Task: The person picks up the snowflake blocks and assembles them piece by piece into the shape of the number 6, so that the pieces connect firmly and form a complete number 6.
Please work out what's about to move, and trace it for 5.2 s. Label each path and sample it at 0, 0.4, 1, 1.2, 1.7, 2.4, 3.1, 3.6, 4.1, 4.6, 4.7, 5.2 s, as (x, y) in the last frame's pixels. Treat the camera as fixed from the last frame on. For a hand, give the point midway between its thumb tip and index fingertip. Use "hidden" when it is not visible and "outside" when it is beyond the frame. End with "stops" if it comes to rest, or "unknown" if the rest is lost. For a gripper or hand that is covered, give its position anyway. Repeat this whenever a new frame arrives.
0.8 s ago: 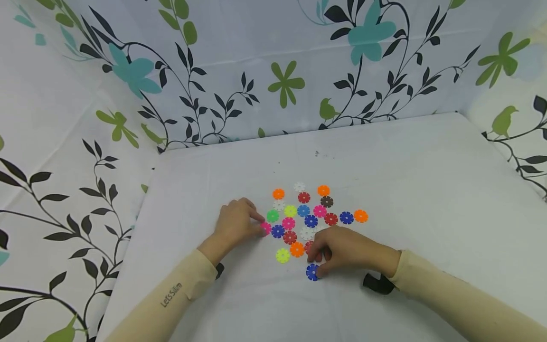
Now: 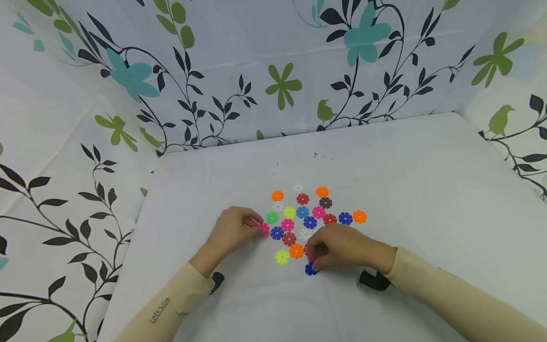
dark blue snowflake block: (311, 269) (294, 237) (278, 211) (277, 212) (275, 210) (273, 213) (266, 211) (261, 207) (258, 206) (265, 209) (267, 213) (270, 216)
white snowflake block: (305, 236) (305, 236) (305, 236) (305, 236) (305, 236) (305, 236) (305, 236) (305, 236) (303, 236) (291, 208) (285, 203) (277, 205)
left hand: (259, 227) (260, 220) (264, 222) (267, 222) (265, 219) (267, 217) (263, 213) (257, 210) (256, 210) (262, 214) (264, 215) (268, 218)
right hand: (307, 265) (295, 237) (277, 210) (275, 211) (273, 209) (273, 210) (296, 221) (296, 236) (297, 237) (285, 209) (281, 203) (273, 203)

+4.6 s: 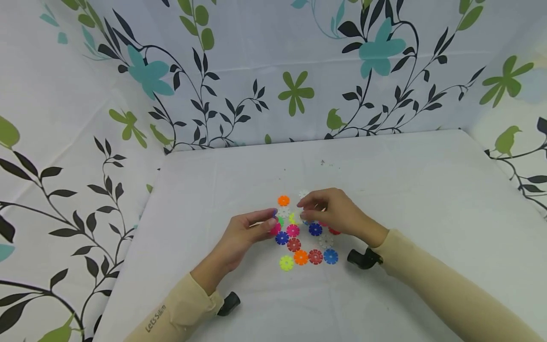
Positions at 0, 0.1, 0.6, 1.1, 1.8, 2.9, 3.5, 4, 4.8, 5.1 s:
pink snowflake block: (275, 228) (278, 231) hidden hidden (282, 240) (273, 238) (277, 238) (279, 242) stops
dark blue snowflake block: (275, 213) (278, 217) (281, 220) (282, 220) hidden (270, 227) (273, 228) (276, 230) stops
white snowflake block: (298, 213) (293, 208) (286, 209) (283, 209) (282, 215) (269, 215) (271, 217) (276, 219) stops
dark blue snowflake block: (315, 229) (315, 229) (315, 229) (315, 229) (315, 229) (315, 229) (315, 231) (293, 212) (287, 211) (285, 209)
right hand: (295, 214) (291, 207) (285, 207) (281, 209) (280, 211) (309, 227) (313, 231) (291, 211) (285, 209) (283, 209)

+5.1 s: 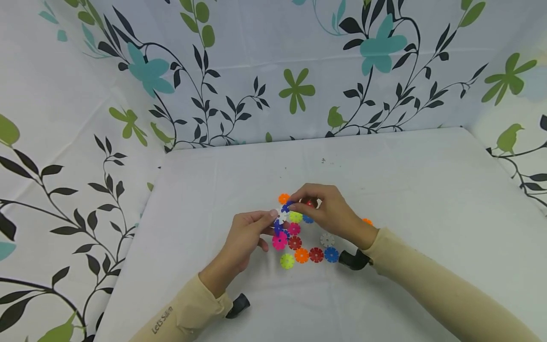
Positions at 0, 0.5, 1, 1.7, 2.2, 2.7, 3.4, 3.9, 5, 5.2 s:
pink snowflake block: (279, 241) (285, 243) (289, 248) (284, 237) (273, 239) (272, 240) (271, 251) (286, 251) stops
dark blue snowflake block: (279, 228) (283, 232) (283, 239) (276, 229) (267, 228) (267, 230) (268, 240) (282, 239) stops
white snowflake block: (281, 216) (284, 220) (280, 228) (271, 222) (265, 219) (264, 220) (268, 229) (282, 231) hidden hidden
dark blue snowflake block: (286, 207) (287, 210) (284, 214) (272, 206) (267, 208) (266, 209) (270, 219) (284, 217) hidden hidden
pink snowflake block: (325, 219) (325, 219) (325, 219) (325, 219) (325, 219) (324, 218) (303, 207) (293, 206) (287, 208) (288, 211)
left hand: (275, 215) (277, 219) (280, 217) (269, 208) (263, 207) (262, 208) (270, 213) (281, 218) (284, 214) (284, 216)
right hand: (284, 207) (285, 209) (284, 210) (320, 217) (320, 219) (319, 219) (300, 205) (292, 203) (285, 208) (284, 209)

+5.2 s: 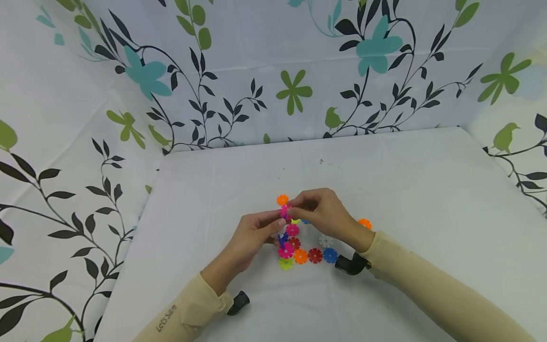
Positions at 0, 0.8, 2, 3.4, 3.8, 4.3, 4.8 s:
pink snowflake block: (285, 250) (295, 249) (296, 238) (300, 257) (299, 260) (296, 264) (294, 270)
dark blue snowflake block: (283, 239) (287, 243) (285, 236) (290, 250) (290, 251) (287, 254) (286, 258)
pink snowflake block: (285, 212) (275, 214) (270, 208) (281, 215) (283, 216) (284, 217) (289, 224)
red snowflake block: (335, 228) (335, 228) (334, 226) (293, 205) (290, 207) (288, 209) (291, 215)
left hand: (282, 216) (270, 215) (266, 211) (275, 217) (277, 217) (278, 218) (281, 220)
right hand: (283, 210) (304, 196) (327, 226) (292, 204) (290, 206) (287, 208) (288, 214)

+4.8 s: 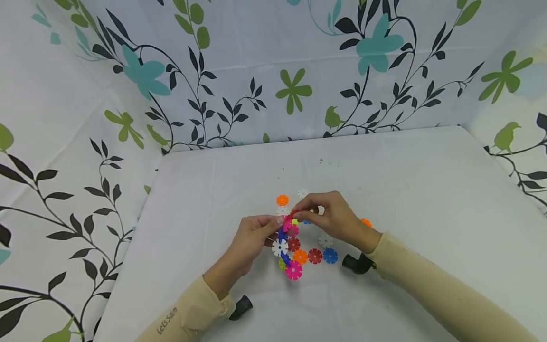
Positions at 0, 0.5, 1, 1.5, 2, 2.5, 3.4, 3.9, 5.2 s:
pink snowflake block: (294, 271) (306, 270) (276, 264) (292, 239) (295, 234) (301, 242) (306, 251) (302, 252) (315, 256)
dark blue snowflake block: (286, 259) (296, 262) (269, 254) (280, 237) (284, 235) (290, 240) (295, 248) (291, 247) (305, 256)
white snowflake block: (279, 247) (286, 253) (263, 244) (269, 233) (272, 232) (280, 236) (285, 241) (283, 241) (294, 253)
dark blue snowflake block: (283, 235) (282, 242) (263, 233) (264, 223) (266, 223) (274, 228) (280, 233) (279, 233) (288, 246)
pink snowflake block: (289, 225) (285, 230) (267, 224) (261, 213) (262, 213) (270, 217) (281, 223) (281, 223) (284, 237)
red snowflake block: (291, 216) (288, 219) (274, 214) (261, 201) (261, 201) (270, 205) (282, 212) (284, 210) (287, 226)
brown snowflake block: (330, 209) (330, 209) (330, 209) (330, 209) (331, 210) (318, 211) (290, 200) (287, 200) (285, 216)
left hand: (281, 221) (284, 222) (271, 215) (260, 202) (260, 203) (269, 209) (280, 211) (279, 211) (283, 219)
right hand: (288, 215) (284, 214) (312, 190) (327, 209) (329, 210) (317, 208) (290, 197) (287, 200) (284, 211)

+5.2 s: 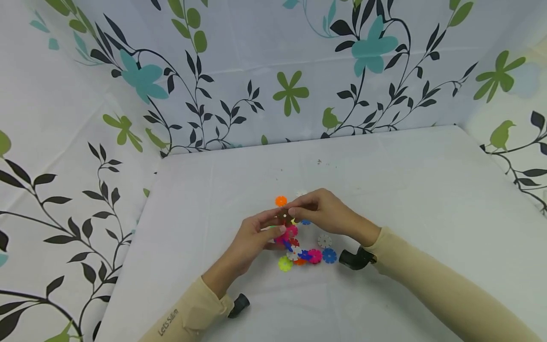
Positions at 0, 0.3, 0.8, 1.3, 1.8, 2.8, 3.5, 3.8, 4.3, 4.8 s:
pink snowflake block: (315, 256) (311, 245) (307, 224) (310, 231) (312, 229) (317, 255) (315, 273) (312, 274) (312, 276) (323, 275)
dark blue snowflake block: (304, 256) (303, 248) (299, 229) (300, 234) (302, 233) (303, 255) (303, 268) (300, 270) (299, 271) (310, 275)
white snowflake block: (293, 253) (293, 250) (290, 234) (290, 234) (292, 235) (291, 253) (289, 264) (287, 264) (287, 266) (299, 273)
dark blue snowflake block: (287, 246) (286, 244) (282, 232) (280, 233) (282, 234) (283, 244) (283, 251) (282, 253) (281, 254) (291, 264)
pink snowflake block: (283, 237) (279, 240) (273, 228) (270, 227) (272, 228) (277, 236) (278, 240) (277, 241) (277, 242) (283, 253)
red snowflake block: (285, 226) (278, 228) (271, 218) (267, 216) (270, 218) (276, 224) (282, 227) (281, 228) (280, 230) (285, 241)
brown snowflake block: (284, 216) (277, 216) (267, 208) (264, 206) (268, 208) (277, 212) (285, 217) (286, 219) (285, 223) (288, 233)
dark blue snowflake block: (349, 228) (349, 228) (349, 228) (349, 228) (348, 226) (316, 203) (295, 210) (293, 211) (291, 215) (291, 223)
left hand: (282, 219) (278, 222) (268, 211) (263, 208) (264, 210) (273, 213) (281, 216) (283, 217) (283, 219) (288, 227)
right hand: (283, 212) (292, 196) (323, 203) (340, 222) (342, 227) (315, 202) (296, 209) (294, 210) (293, 215) (291, 221)

